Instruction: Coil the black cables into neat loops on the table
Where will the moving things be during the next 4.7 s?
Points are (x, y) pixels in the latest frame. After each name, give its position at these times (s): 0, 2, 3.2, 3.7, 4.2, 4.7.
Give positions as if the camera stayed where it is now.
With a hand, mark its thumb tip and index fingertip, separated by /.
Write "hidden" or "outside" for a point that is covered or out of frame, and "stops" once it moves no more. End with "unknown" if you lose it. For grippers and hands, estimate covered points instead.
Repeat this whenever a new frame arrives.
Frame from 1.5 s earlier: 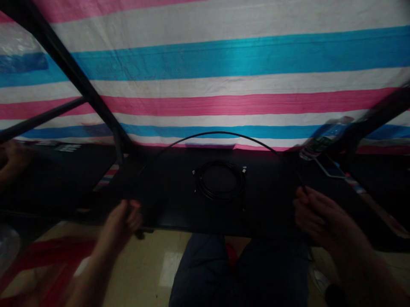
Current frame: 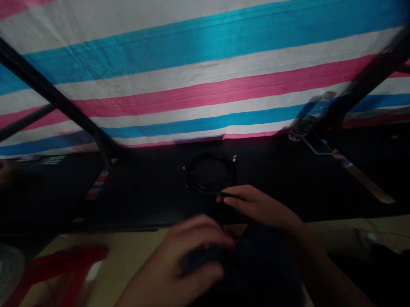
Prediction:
black cable: (208, 209) (217, 239) (200, 207) (174, 189) (169, 187) (176, 190)
right hand: (221, 201)/(217, 208) (235, 205)/(226, 208) (217, 179)/(216, 183) (192, 179)/(199, 164) (189, 177)/(186, 167) (211, 187)/(207, 179)

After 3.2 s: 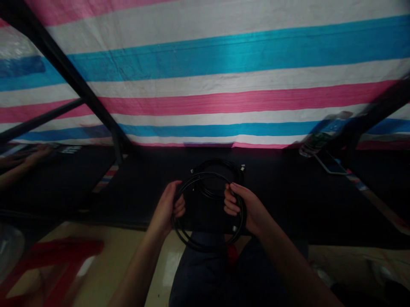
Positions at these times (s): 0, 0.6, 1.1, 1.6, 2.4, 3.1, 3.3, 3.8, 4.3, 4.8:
black cable: (209, 211) (182, 191) (178, 190) (183, 193) (183, 189) (191, 185) (191, 184) (187, 176) stops
black cable: (218, 177) (218, 177) (218, 177) (222, 174) (254, 174) (254, 175) (252, 176) (248, 175) (245, 178) (246, 174)
bundle of coiled black cables: (218, 181) (218, 181) (218, 181) (222, 176) (253, 176) (253, 178) (251, 178) (248, 178) stops
left hand: (178, 182)/(182, 188) (164, 177)/(160, 182) unknown
right hand: (228, 185)/(226, 190) (201, 183)/(208, 169) (197, 181)/(194, 171) (217, 194)/(213, 185) (254, 196)/(250, 188) (240, 187)/(240, 182) (226, 182)/(233, 175) (224, 183)/(226, 178) (253, 163)/(252, 160) (260, 154)/(256, 153)

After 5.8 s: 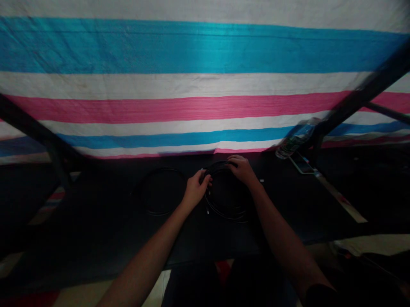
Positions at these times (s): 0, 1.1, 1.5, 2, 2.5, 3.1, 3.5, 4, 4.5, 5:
black cable: (227, 188) (221, 180) (223, 185) (229, 177) (224, 178) (225, 177) (233, 188) (228, 180) (227, 186) (228, 186)
left hand: (210, 176)/(211, 173) (198, 168)/(197, 171) (204, 177)/(200, 173) (205, 174)/(204, 171) (202, 172)/(203, 170) (201, 169)/(201, 163) (191, 167)/(196, 169) (197, 175)/(199, 172) (214, 184)/(206, 173) (211, 189)/(206, 175)
right hand: (227, 164)/(225, 163) (240, 159)/(233, 157) (234, 161)/(231, 160) (245, 153)/(246, 158) (236, 158)/(233, 152) (240, 153)/(238, 156) (241, 162)/(236, 166) (240, 158)/(236, 162) (237, 160)/(235, 165) (236, 160)/(234, 168)

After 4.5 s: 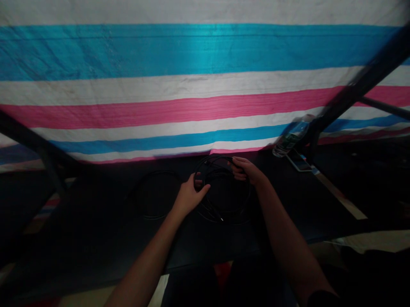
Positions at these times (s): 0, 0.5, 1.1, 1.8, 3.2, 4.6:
black cable: (223, 187) (223, 186) (217, 185) (212, 182) (220, 178) (247, 170)
left hand: (209, 186)/(202, 174) (207, 190)/(202, 177) (198, 176)/(195, 172) (185, 174)/(186, 168) (194, 172)/(199, 170) (199, 179)/(201, 178)
right hand: (232, 160)/(230, 165) (230, 160)/(230, 169) (229, 160)/(227, 158) (229, 166)/(224, 163) (234, 155)/(233, 156) (251, 147)/(249, 149)

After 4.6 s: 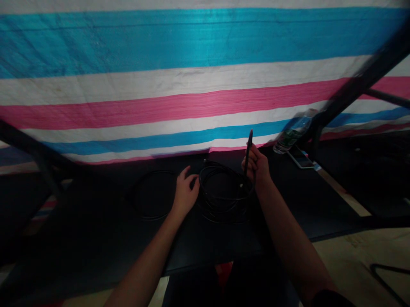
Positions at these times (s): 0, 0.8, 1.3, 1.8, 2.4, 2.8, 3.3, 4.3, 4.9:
black cable: (247, 168) (230, 176) (227, 174) (223, 179) (217, 181) (219, 181) (199, 169) (195, 250) (209, 271)
left hand: (198, 179)/(200, 177) (206, 190)/(202, 189) (203, 188)/(202, 187) (201, 189)/(201, 188) (194, 174)/(189, 169) (198, 176)/(210, 187) (177, 169)/(181, 188) outside/(159, 301) outside/(131, 304)
right hand: (251, 144)/(249, 146) (239, 150)/(235, 152) (242, 149)/(237, 150) (235, 153)/(232, 155) (222, 171)/(220, 171) (226, 167)/(221, 163) (227, 179)/(224, 176) (241, 245)/(227, 232) (279, 253)/(279, 257)

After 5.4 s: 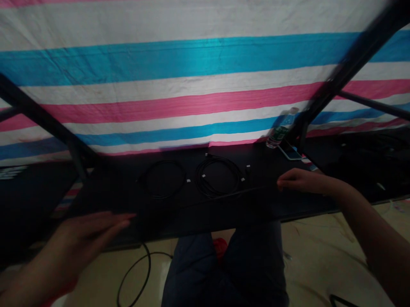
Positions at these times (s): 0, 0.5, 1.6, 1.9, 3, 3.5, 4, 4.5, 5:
black cable: (208, 200) (206, 187) (187, 175) (198, 186) (201, 143) (196, 173) (199, 166) (198, 182) (214, 177)
left hand: (125, 226)/(134, 218) (148, 208)/(150, 204) (112, 205)/(119, 209) (146, 213)/(148, 217) (128, 216)/(134, 216) (196, 215)/(203, 218) (170, 210)/(179, 214) (166, 201)/(171, 203) (136, 202)/(138, 202)
right hand: (275, 186)/(279, 193) (266, 194)/(257, 199) (251, 166)/(254, 174) (249, 168)/(249, 174) (278, 174)/(276, 183) (238, 197)/(235, 184) unknown

